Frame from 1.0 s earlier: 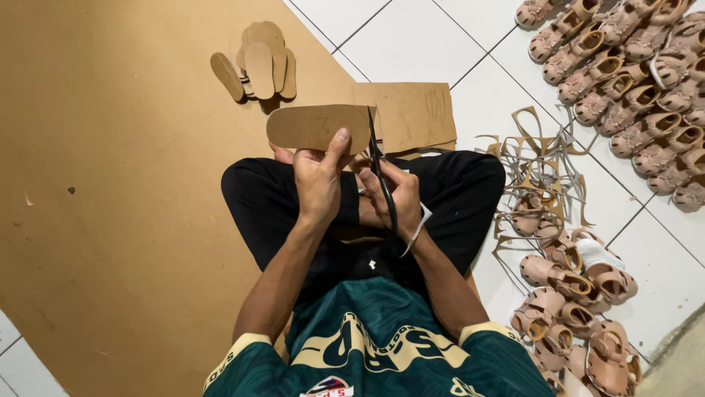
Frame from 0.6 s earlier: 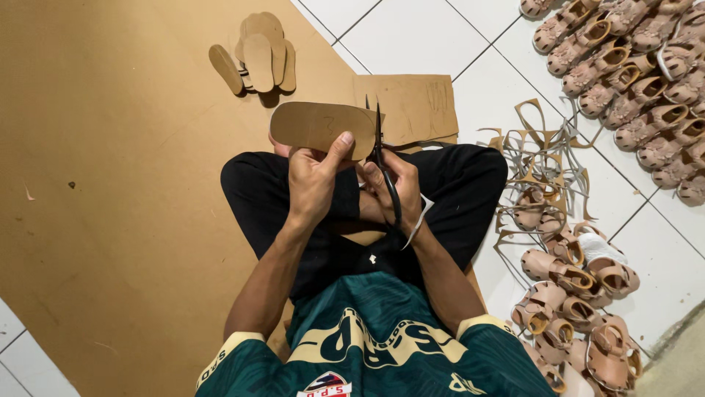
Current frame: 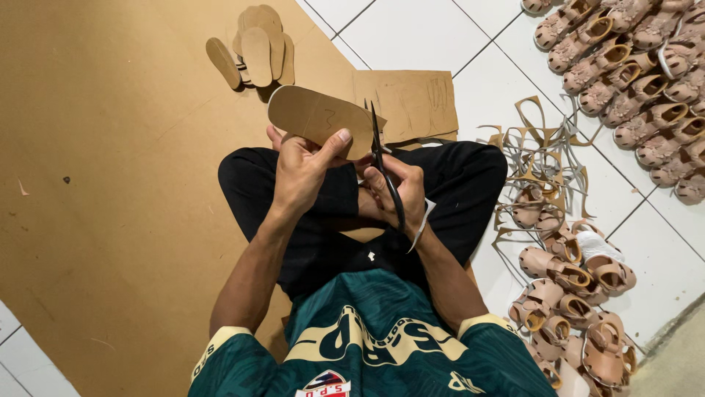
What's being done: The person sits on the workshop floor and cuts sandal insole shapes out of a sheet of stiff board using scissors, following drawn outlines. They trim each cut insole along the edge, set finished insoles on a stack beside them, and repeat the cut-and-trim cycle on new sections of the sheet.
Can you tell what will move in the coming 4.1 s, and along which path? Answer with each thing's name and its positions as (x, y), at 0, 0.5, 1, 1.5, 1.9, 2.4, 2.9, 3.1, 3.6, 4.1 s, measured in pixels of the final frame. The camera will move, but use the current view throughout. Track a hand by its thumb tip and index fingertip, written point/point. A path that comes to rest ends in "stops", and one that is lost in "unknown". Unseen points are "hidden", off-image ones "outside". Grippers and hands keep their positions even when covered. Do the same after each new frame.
left hand: (344, 134)/(348, 135) (341, 118)/(344, 121) (346, 127)/(347, 125) (345, 127)/(345, 129) (346, 128)/(340, 131) (345, 130)/(343, 132) (342, 132)/(341, 127) (344, 129)/(341, 129) (344, 133)/(341, 119) (343, 136)/(341, 124)
right hand: (365, 169)/(360, 164) (363, 169)/(357, 155) (361, 163)/(358, 165) (362, 171)/(358, 162) (362, 174)/(359, 169) (362, 177)/(364, 174) (364, 180)/(367, 181) (363, 180)/(367, 180) (361, 187)/(363, 170) (364, 188)/(368, 185)

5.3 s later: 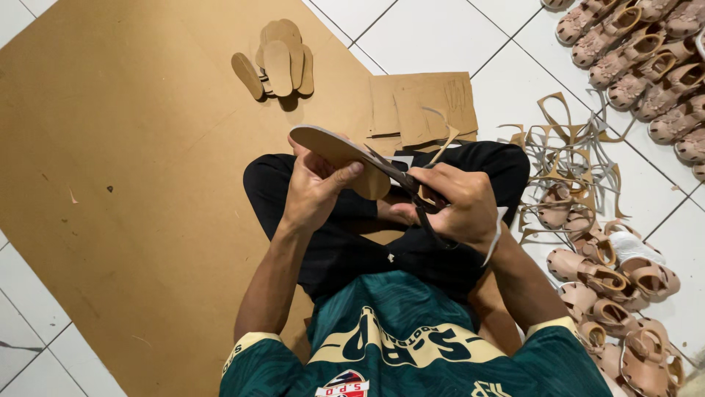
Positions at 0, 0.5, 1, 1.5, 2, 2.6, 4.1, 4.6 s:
tan board insole with grey back: (340, 157) (343, 159) (365, 160) (369, 180) (350, 186) (356, 193) (377, 190) (380, 191)
black scissors: (410, 184) (418, 190) (443, 135) (433, 150) (414, 192) (426, 185) (422, 157) (420, 161)
left hand: (357, 168)/(354, 146) (356, 168)/(358, 155) (355, 173)/(356, 150) (383, 164)/(382, 145) (367, 181)/(365, 167) (364, 172)/(363, 156) (357, 153)/(356, 132) (306, 130)/(313, 136)
right hand: (394, 213)/(412, 175) (398, 208)/(411, 180) (404, 147)/(420, 130) (398, 170)/(414, 140) (404, 222)/(420, 182) (412, 207)/(428, 176) (388, 186)/(401, 160) (388, 188)/(402, 164)

